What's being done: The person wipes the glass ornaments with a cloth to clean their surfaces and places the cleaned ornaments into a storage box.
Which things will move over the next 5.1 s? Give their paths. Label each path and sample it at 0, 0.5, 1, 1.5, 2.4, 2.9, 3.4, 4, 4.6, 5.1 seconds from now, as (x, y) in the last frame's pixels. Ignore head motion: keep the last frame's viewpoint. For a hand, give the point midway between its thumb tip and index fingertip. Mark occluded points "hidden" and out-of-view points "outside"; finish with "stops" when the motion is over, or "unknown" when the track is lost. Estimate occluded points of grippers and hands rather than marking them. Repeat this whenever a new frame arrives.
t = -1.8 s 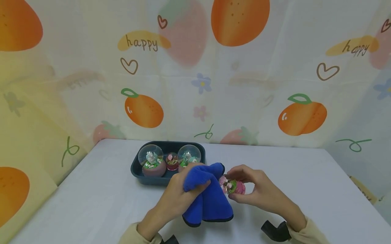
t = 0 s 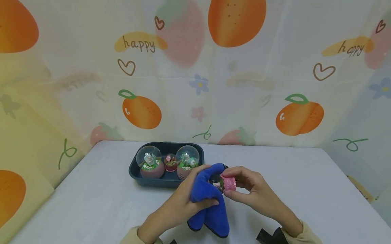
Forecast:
blue cleaning cloth: (209, 200) (207, 200) (205, 202) (201, 204) (205, 205) (203, 205) (203, 205) (204, 207) (206, 205) (205, 203)
small snow globe with pink base: (224, 184) (223, 182) (224, 183) (225, 188) (220, 189) (219, 190) (219, 191) (219, 191) (221, 191) (219, 188)
right hand: (220, 183) (221, 181) (223, 181) (223, 187) (218, 194) (216, 190) (216, 192) (218, 191) stops

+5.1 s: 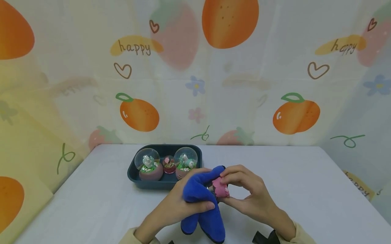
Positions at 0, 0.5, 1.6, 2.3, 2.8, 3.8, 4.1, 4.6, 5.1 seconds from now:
blue cleaning cloth: (203, 203) (202, 203) (200, 201) (199, 206) (201, 205) (205, 212) (204, 212) (198, 200) (195, 194)
small snow globe with pink base: (217, 188) (218, 188) (219, 184) (220, 181) (218, 176) (223, 179) (226, 180) (227, 182) (222, 181)
left hand: (209, 185) (207, 185) (203, 183) (204, 184) (202, 182) (208, 193) (210, 192) (200, 178) (193, 171)
right hand: (217, 190) (217, 188) (220, 181) (220, 180) (218, 172) (215, 177) (216, 179) (221, 184) (216, 183)

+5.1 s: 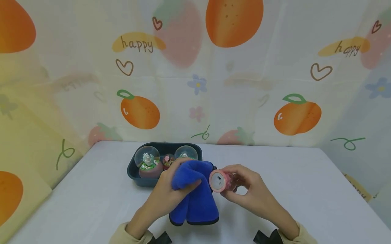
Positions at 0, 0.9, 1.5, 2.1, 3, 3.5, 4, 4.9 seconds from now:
blue cleaning cloth: (195, 193) (196, 203) (206, 201) (205, 205) stops
small snow globe with pink base: (223, 181) (220, 193) (222, 189) (222, 192) (220, 193) (217, 188) (218, 192) (220, 194)
left hand: (194, 170) (198, 175) (207, 183) (204, 181) (203, 181) (206, 183) stops
right hand: (217, 182) (213, 193) (214, 189) (214, 194) (214, 195) (213, 187) (213, 192) (214, 196)

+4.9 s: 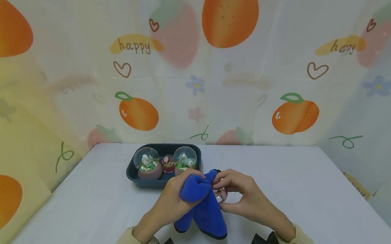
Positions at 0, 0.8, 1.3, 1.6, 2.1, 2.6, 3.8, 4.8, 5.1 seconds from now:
blue cleaning cloth: (202, 204) (201, 205) (200, 209) (201, 210) (195, 198) (193, 203) (203, 225) stops
small snow globe with pink base: (218, 194) (218, 191) (218, 192) (218, 192) (221, 187) (224, 181) (187, 175) (167, 170) (168, 173)
left hand: (202, 185) (202, 186) (205, 186) (203, 187) (189, 174) (192, 181) (211, 220) stops
right hand: (213, 195) (214, 192) (215, 197) (215, 198) (221, 191) (223, 182) (185, 174) (162, 168) (161, 170)

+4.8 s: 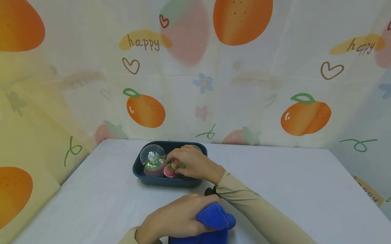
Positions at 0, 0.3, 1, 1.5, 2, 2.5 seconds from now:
right hand: (168, 166) (166, 168) (168, 169) (168, 169) (190, 175) unknown

